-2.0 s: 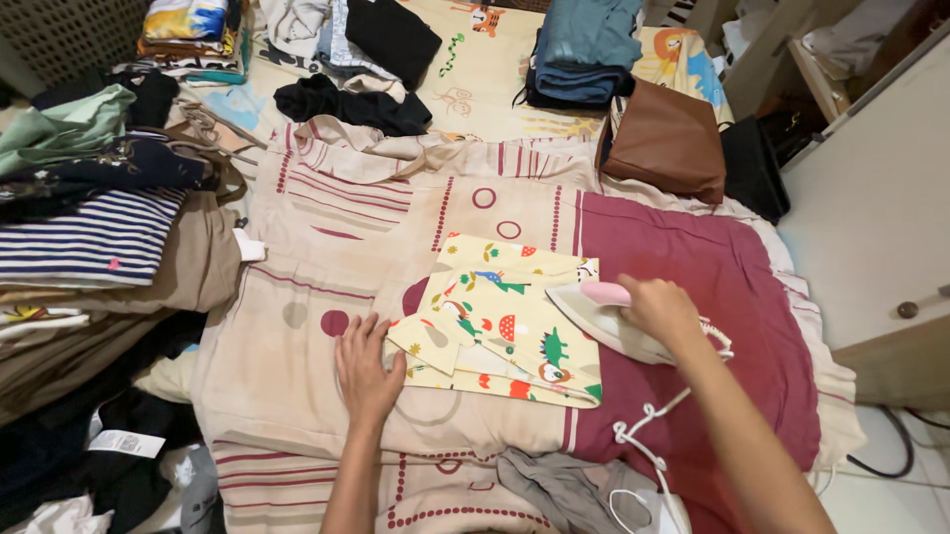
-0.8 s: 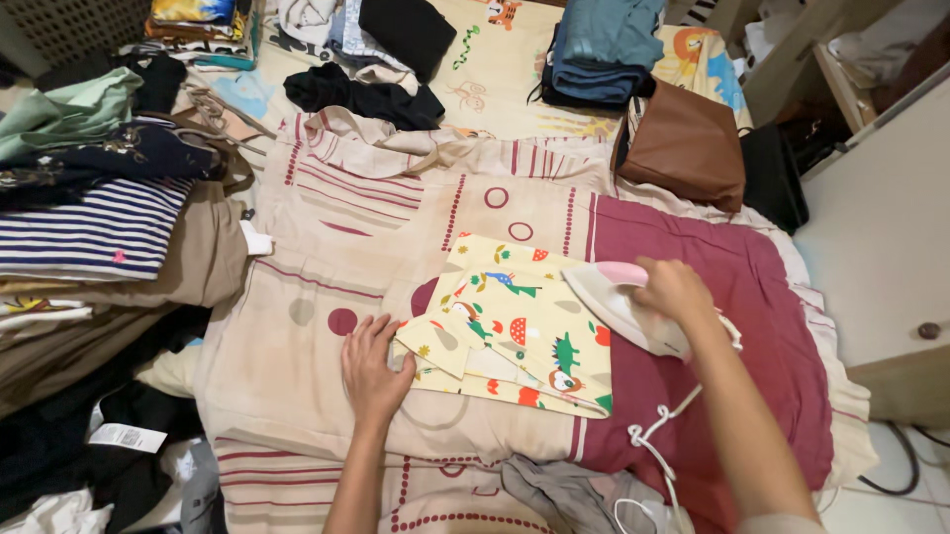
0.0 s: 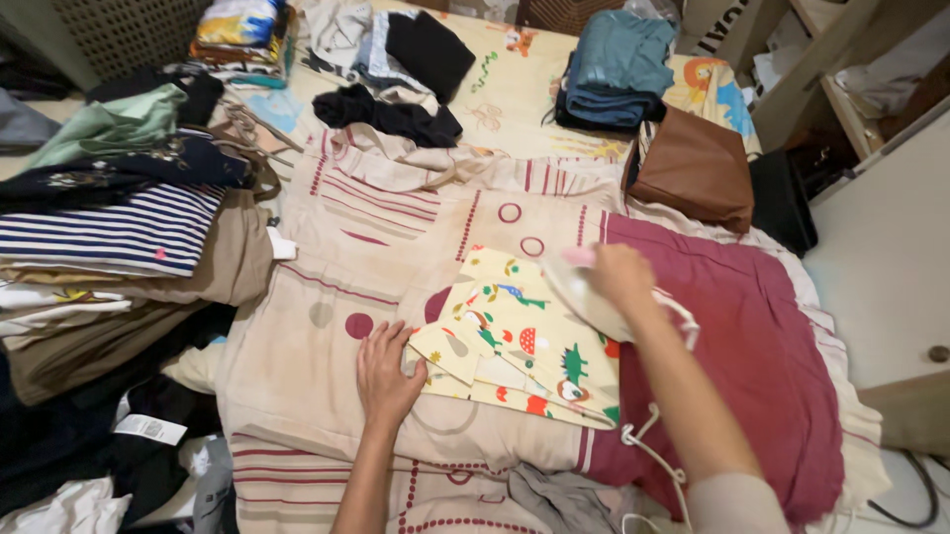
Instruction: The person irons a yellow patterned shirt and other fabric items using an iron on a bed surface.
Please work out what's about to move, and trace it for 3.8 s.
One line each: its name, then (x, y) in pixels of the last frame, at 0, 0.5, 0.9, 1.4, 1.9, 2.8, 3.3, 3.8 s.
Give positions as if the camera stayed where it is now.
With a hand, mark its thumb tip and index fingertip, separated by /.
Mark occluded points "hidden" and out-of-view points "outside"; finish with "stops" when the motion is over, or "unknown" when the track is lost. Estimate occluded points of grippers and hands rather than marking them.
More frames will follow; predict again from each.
white and pink iron: (598, 294) (633, 353) (519, 321) (624, 373) (493, 308) (517, 298) (612, 310) (811, 343)
left hand: (420, 359)/(408, 327) (416, 358)/(406, 331) (420, 358)/(406, 363) (414, 354)/(403, 372) stops
right hand: (581, 273)/(595, 260) (632, 341)/(627, 324) (509, 311)/(515, 290) (620, 365)/(617, 339) (484, 296)/(492, 276) (507, 286)/(520, 271) (619, 281)/(623, 277) (767, 329)/(770, 328)

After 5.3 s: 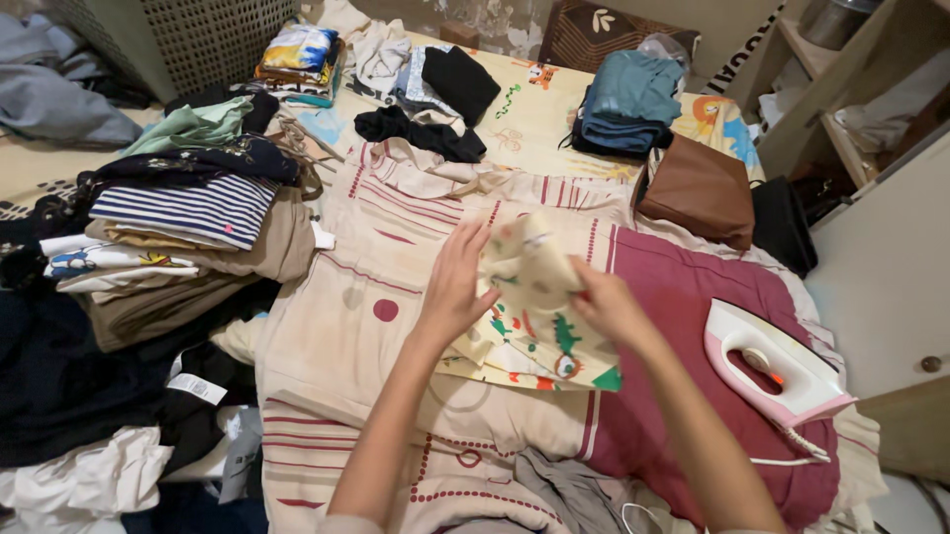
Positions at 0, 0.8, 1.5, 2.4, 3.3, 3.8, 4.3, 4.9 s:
yellow patterned shirt: (531, 309) (539, 326) (546, 283) (534, 105) (528, 163) stops
navy and white striped shirt: (190, 208) (190, 208) (190, 208) (190, 208) (190, 208) (190, 208) (189, 199) (184, 183)
left hand: (495, 290)/(483, 233) (524, 279)/(522, 257) (489, 217)/(486, 197) (473, 149)/(473, 136) (443, 318)/(425, 286) (338, 317)/(334, 316) (242, 220)/(238, 214) (218, 173)/(201, 161)
right hand: (575, 298)/(566, 256) (573, 306)/(565, 272) (666, 287)/(663, 277) (577, 167)/(571, 161) (555, 360)/(552, 340) (518, 401)/(514, 386) (533, 392)/(531, 384) (535, 393)/(530, 385)

